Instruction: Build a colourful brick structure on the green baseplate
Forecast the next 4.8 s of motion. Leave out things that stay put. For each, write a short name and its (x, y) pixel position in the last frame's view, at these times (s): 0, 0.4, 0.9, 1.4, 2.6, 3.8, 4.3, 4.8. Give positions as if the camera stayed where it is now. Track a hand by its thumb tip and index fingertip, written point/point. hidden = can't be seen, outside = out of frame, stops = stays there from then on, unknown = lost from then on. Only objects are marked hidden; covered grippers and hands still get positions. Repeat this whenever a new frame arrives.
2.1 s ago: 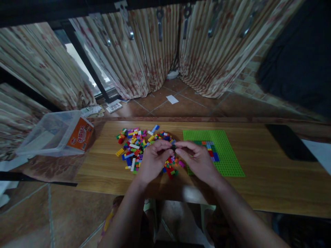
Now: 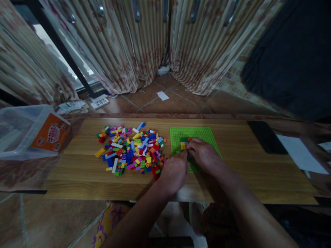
small blue brick: hidden hidden hidden hidden (128, 158) (178, 149) (193, 149) (188, 152)
left hand: (187, 164)/(188, 156) (186, 163)/(188, 152) (185, 165)/(187, 153) (191, 163)/(189, 158) (88, 134)/(92, 136) (177, 151)/(178, 153) (179, 151)/(183, 151) (182, 157)/(188, 152)
right hand: (189, 148)/(187, 153) (193, 149)/(194, 149) (191, 148)/(193, 150) (191, 149)/(193, 150) (129, 160)/(125, 155) (177, 154)/(174, 151) (194, 150)/(193, 149) (190, 153)/(188, 151)

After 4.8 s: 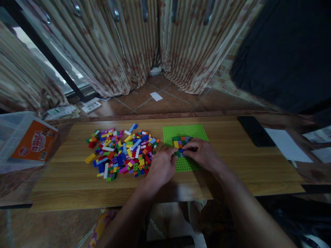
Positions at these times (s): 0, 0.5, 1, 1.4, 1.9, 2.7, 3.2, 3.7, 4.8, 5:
left hand: (175, 157)/(181, 152) (177, 159)/(183, 152) (177, 159)/(181, 151) (178, 160)/(181, 152) (178, 160)/(181, 153) (177, 161)/(181, 152) (175, 162)/(180, 154) (175, 162)/(180, 154) (126, 143)/(131, 141) (135, 147)/(135, 144)
right hand: (183, 152)/(181, 150) (184, 152)/(182, 150) (184, 150)/(182, 153) (184, 149)/(182, 153) (182, 150)/(181, 154) (188, 147)/(187, 148) (185, 149)/(187, 149) (189, 144)/(188, 144) (177, 151)/(177, 144) (174, 151)/(178, 144)

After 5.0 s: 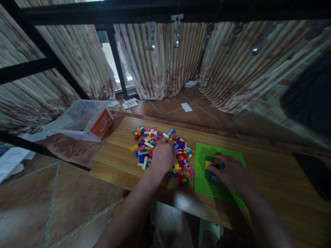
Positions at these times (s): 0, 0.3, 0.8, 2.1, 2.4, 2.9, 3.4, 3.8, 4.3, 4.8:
long light blue brick: (176, 147) (179, 148) (184, 149) (211, 156) stops
dark blue brick: hidden hidden hidden hidden hidden hidden hidden hidden (214, 159) (219, 166)
left hand: (174, 149)/(173, 146) (170, 149)/(171, 149) (185, 151)/(185, 155) (207, 161)/(209, 152) (207, 161)/(209, 151) (208, 162)/(212, 152) (195, 151)/(196, 144) (182, 144)/(181, 144) (211, 160)/(213, 163) (216, 161)/(214, 167)
right hand: (209, 165)/(212, 159) (208, 159)/(211, 154) (190, 156)/(187, 152) (217, 157)/(212, 155) (217, 157)/(211, 155) (215, 155)/(211, 156) (214, 155)/(212, 156) (234, 150)/(229, 149) (223, 158)/(220, 152) (219, 169)/(214, 163)

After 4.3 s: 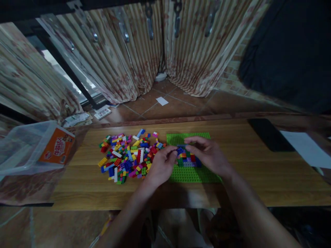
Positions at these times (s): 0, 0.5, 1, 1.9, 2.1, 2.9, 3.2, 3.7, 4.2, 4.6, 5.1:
dark blue brick: (180, 149) (184, 156) (192, 146) (181, 148) (180, 147) (179, 146) (181, 148) stops
left hand: (178, 152)/(181, 154) (181, 152)/(182, 158) (175, 154)/(178, 151) (178, 157)/(181, 153) (178, 157)/(180, 152) (178, 158)/(181, 153) (176, 157)/(179, 151) (175, 156)/(177, 150) (177, 158)/(181, 154) (171, 152)/(175, 147) (111, 141)/(113, 137)
right hand: (187, 147)/(184, 142) (184, 159)/(181, 154) (195, 148)/(193, 147) (185, 148)/(183, 148) (184, 149)/(182, 149) (181, 149)/(180, 150) (186, 144)/(185, 144) (193, 139)/(192, 140) (190, 141)/(190, 141) (194, 140)/(192, 141) (161, 138)/(161, 135)

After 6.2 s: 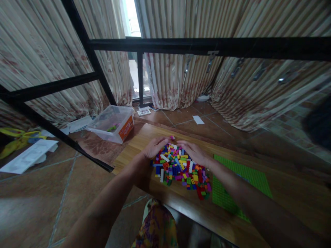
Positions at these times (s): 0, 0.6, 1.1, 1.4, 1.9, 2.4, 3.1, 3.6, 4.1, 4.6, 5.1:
yellow brick: hidden hidden hidden hidden (258, 202) (247, 178) (240, 178) (239, 177) (241, 178) (246, 181) (246, 181)
left hand: (169, 140)/(173, 140) (148, 143)/(155, 140) (154, 160)/(153, 153) (152, 156)/(152, 151) (253, 204)/(244, 194) (224, 170)/(224, 163) (237, 179)/(229, 167) (235, 180)/(229, 168) (236, 181)/(229, 167) (239, 184)/(234, 171) (214, 161)/(215, 156)
right hand: (181, 145)/(175, 143) (169, 141)/(167, 140) (179, 156)/(175, 155) (186, 171)/(181, 167) (248, 199)/(236, 188) (245, 179)/(241, 176) (241, 176)/(238, 172) (238, 175)/(237, 173) (244, 174)/(239, 173) (255, 179)/(248, 178) (261, 176)/(255, 176)

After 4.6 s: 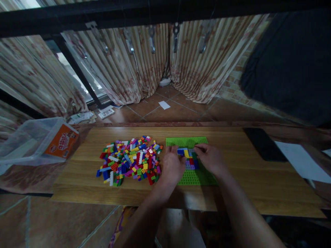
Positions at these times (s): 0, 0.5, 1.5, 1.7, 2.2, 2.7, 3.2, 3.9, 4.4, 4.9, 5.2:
small red brick: hidden hidden (162, 148) (168, 150) (181, 149) (183, 155) stops
left hand: (183, 158)/(179, 148) (159, 147)/(161, 141) (159, 150)/(162, 148) (167, 150)/(170, 146) (181, 152)/(179, 148) (175, 153)/(177, 152) (178, 157)/(180, 154) (178, 156)/(179, 152) stops
right hand: (195, 148)/(192, 149) (197, 144)/(196, 145) (190, 143)/(187, 144) (185, 147)/(182, 146) (180, 154)/(178, 147) (184, 158)/(177, 154) (187, 157)/(179, 150) (190, 152)/(187, 148) (187, 153)/(186, 148) (186, 153)/(185, 148) (187, 153)/(186, 145)

